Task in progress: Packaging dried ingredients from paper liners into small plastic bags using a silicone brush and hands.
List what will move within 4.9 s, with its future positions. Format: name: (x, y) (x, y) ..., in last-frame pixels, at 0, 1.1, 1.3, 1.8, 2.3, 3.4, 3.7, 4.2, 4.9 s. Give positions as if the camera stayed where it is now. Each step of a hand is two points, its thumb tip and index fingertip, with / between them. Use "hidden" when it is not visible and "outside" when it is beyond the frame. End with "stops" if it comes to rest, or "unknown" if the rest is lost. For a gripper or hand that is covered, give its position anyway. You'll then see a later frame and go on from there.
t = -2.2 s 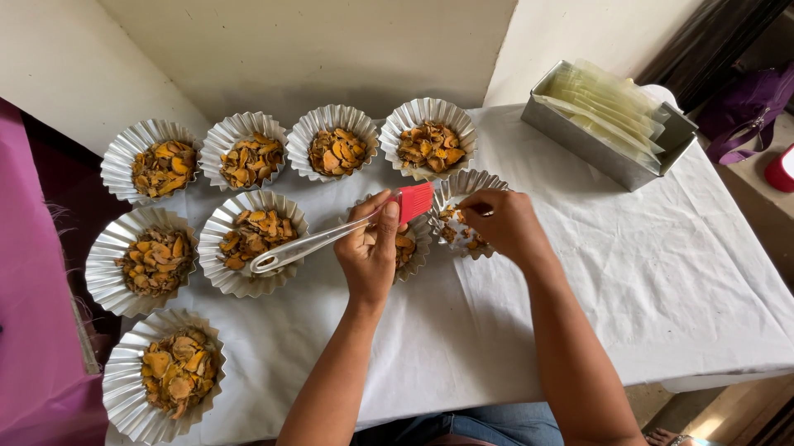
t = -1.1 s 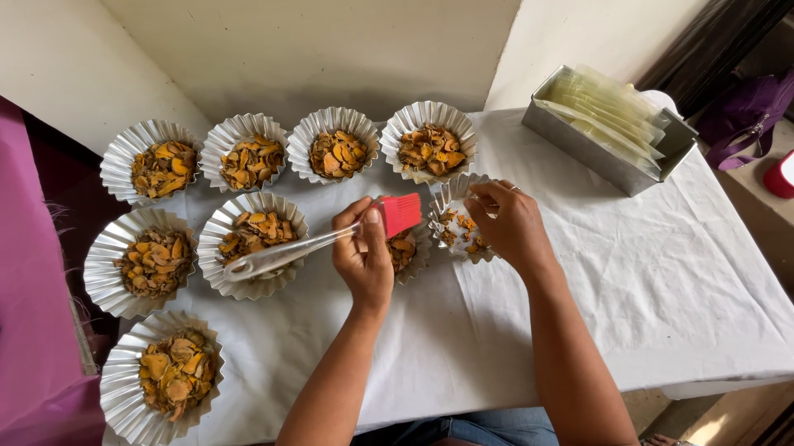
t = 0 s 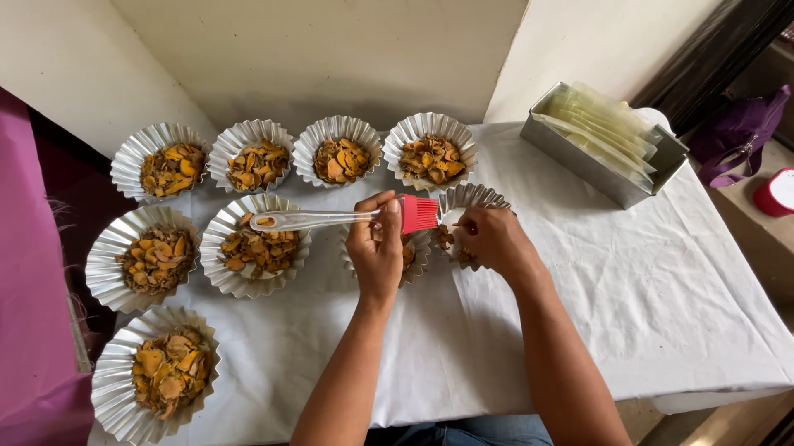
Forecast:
red silicone brush with clear handle: (350, 218) (353, 225) (357, 230) (361, 229) (331, 238) (336, 230) (339, 230) (343, 227) (348, 232)
left hand: (395, 208)/(392, 197) (401, 209)/(395, 197) (401, 209)/(397, 196) (406, 210)/(400, 197) (373, 205)/(365, 191) (380, 204)/(375, 191) (382, 206)/(377, 193) (387, 206)/(381, 192) (394, 214)/(392, 200)
right hand: (460, 234)/(461, 232) (465, 236)/(469, 212) (447, 245)/(451, 219) (452, 230)/(453, 223) (442, 232)/(440, 221) (474, 240)/(476, 237) (449, 242)/(445, 218) (448, 233)/(449, 226) (462, 209)/(458, 201)

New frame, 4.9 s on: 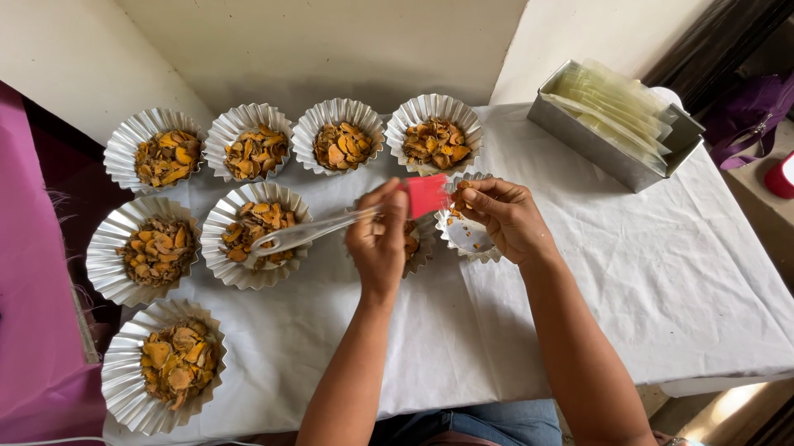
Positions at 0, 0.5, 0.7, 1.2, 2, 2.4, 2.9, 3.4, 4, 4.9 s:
red silicone brush with clear handle: (352, 219) (322, 219) (317, 217) (326, 211) (343, 210) (337, 216) (309, 230) (327, 259) (283, 261) (321, 379)
left hand: (399, 200)/(396, 185) (366, 191)/(359, 178) (369, 190)/(362, 177) (377, 190)/(372, 177) (385, 192)/(379, 179) (387, 193)/(381, 178) (366, 189)/(359, 174) (365, 200)/(360, 183) (305, 198)/(301, 178) (297, 356)/(331, 287)
right hand: (468, 194)/(465, 185) (440, 207)/(437, 194) (458, 220)/(459, 199) (451, 219)/(455, 220) (454, 220)/(456, 217) (442, 206)/(441, 201) (429, 217)/(423, 207) (459, 209)/(463, 200) (510, 183)/(512, 180) (586, 147)/(585, 144)

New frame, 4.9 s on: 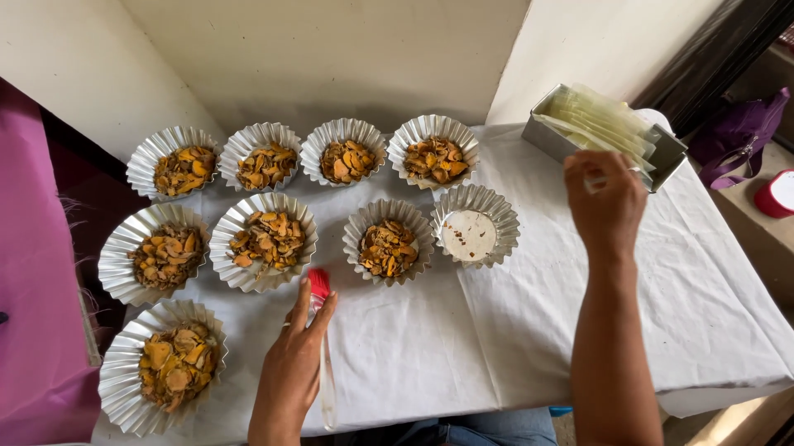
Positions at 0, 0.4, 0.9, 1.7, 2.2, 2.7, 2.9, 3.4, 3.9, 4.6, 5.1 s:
small clear plastic bag: hidden (588, 133) (597, 134) (473, 223) (483, 227) (477, 226) (476, 225) (461, 228) (437, 225) (437, 225) (443, 216)
bunch of dried orange slices: (387, 248) (387, 248) (387, 248) (387, 248) (387, 248) (400, 245) (399, 245) (387, 220) (382, 213) (394, 217) (421, 216)
left hand: (296, 361)/(331, 293) (302, 356)/(324, 295) (329, 305)/(327, 269) (485, 242)/(473, 211) (402, 258)/(390, 237) (386, 253)/(394, 233) (385, 250)/(393, 232) (402, 223)/(407, 207) (407, 220)/(408, 202) (411, 195)/(418, 197) (374, 184)/(386, 172)
right hand: (574, 160)/(573, 158) (574, 147)/(591, 123) (612, 135)/(610, 135) (448, 251)/(493, 174) (461, 246)/(479, 184) (458, 250)/(468, 181) (454, 251)/(465, 182) (442, 255)/(448, 185) (421, 256)/(426, 180) (411, 260)/(427, 177) (431, 249)/(458, 171)

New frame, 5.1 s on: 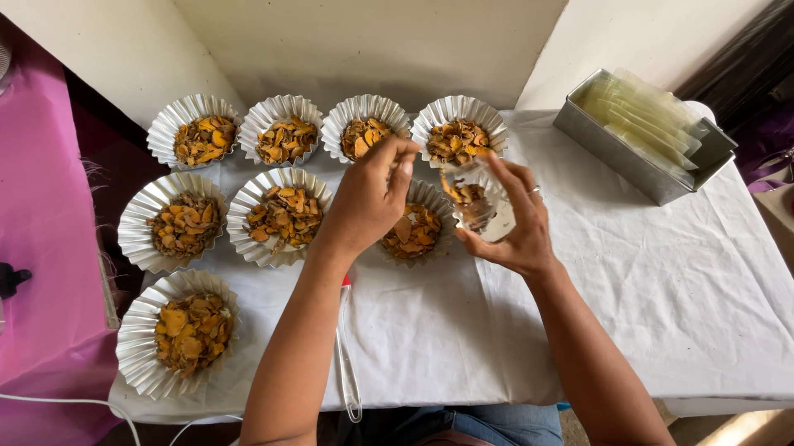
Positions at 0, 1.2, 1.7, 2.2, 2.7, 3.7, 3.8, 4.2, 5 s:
small clear plastic bag: (471, 202) (474, 209) (466, 214) (472, 203) (476, 201) (491, 201) (492, 201) (487, 202) (471, 212)
bunch of dried orange slices: (465, 198) (465, 207) (453, 211) (465, 196) (473, 199) (488, 197) (489, 198) (481, 199) (465, 210)
left hand: (404, 163)/(417, 151) (398, 205)/(406, 192) (428, 211)/(435, 199) (451, 174)/(472, 172) (478, 182)/(480, 175) (419, 237)/(431, 232) (417, 240)/(422, 233) (401, 252)/(420, 228) (404, 193)/(412, 191)
right hand: (456, 235)/(492, 155) (458, 239)/(479, 158) (442, 247)/(467, 167) (447, 234)/(509, 149) (453, 234)/(523, 149) (463, 225)/(537, 145) (465, 226)/(538, 146) (460, 227)/(525, 148) (450, 243)/(495, 166)

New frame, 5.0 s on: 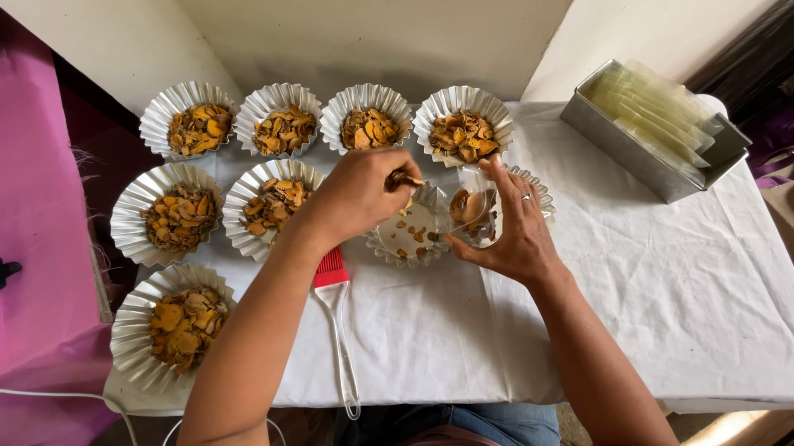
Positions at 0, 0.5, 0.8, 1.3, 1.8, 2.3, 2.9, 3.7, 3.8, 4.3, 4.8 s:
small clear plastic bag: (474, 207) (468, 209) (471, 209) (472, 204) (474, 201) (487, 211) (494, 203) (492, 187) (491, 188) (488, 187) (497, 180)
bunch of dried orange slices: (470, 208) (465, 209) (470, 209) (470, 204) (474, 199) (488, 216) (501, 214) (504, 202) (503, 203) (500, 202) (507, 198)
left hand: (405, 186)/(414, 184) (443, 192)/(446, 194) (453, 183)/(446, 189) (450, 188)/(475, 158) (487, 224)/(453, 190) (482, 237)/(475, 224) (474, 214)/(478, 191) (418, 236)/(421, 223) (418, 235)/(420, 223) (456, 151)/(459, 153) (423, 177)/(425, 183)
right hand: (451, 238)/(500, 159) (441, 234)/(502, 158) (441, 233)/(502, 158) (439, 235)/(510, 151) (454, 229)/(534, 151) (451, 239)/(533, 159) (469, 233)/(517, 154) (471, 215)/(521, 141) (473, 215)/(521, 141) (469, 215)/(517, 142) (475, 208)/(533, 135)

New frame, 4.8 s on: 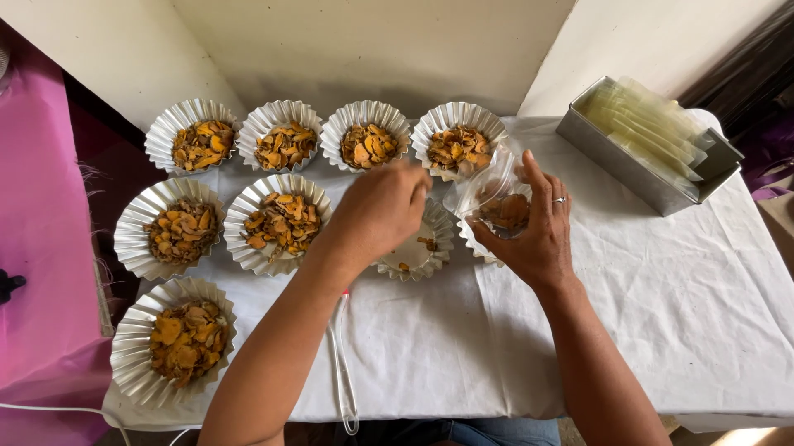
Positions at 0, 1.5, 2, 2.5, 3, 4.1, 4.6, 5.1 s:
fluted metal tin: (502, 223) (502, 223) (502, 223) (502, 223) (502, 223) (502, 223) (505, 225) (719, 303)
small clear plastic bag: (494, 196) (488, 201) (492, 201) (495, 209) (508, 200) (487, 200) (444, 167) (431, 169)
bunch of dried orange slices: (504, 213) (498, 216) (499, 218) (506, 221) (514, 215) (486, 208) (448, 174) (436, 177)
left hand: (421, 193)/(423, 199) (463, 156)/(467, 159) (483, 191)/(469, 194) (502, 232)/(483, 225) (490, 215)/(487, 211) (478, 188)/(470, 191) (399, 167)/(397, 170) (390, 163)/(392, 171)
right hand: (473, 223)/(529, 152) (469, 225)/(520, 156) (468, 227)/(523, 158) (467, 230)/(515, 170) (477, 222)/(538, 161) (491, 183)/(495, 186) (542, 226)/(558, 200) (746, 314)/(767, 290)

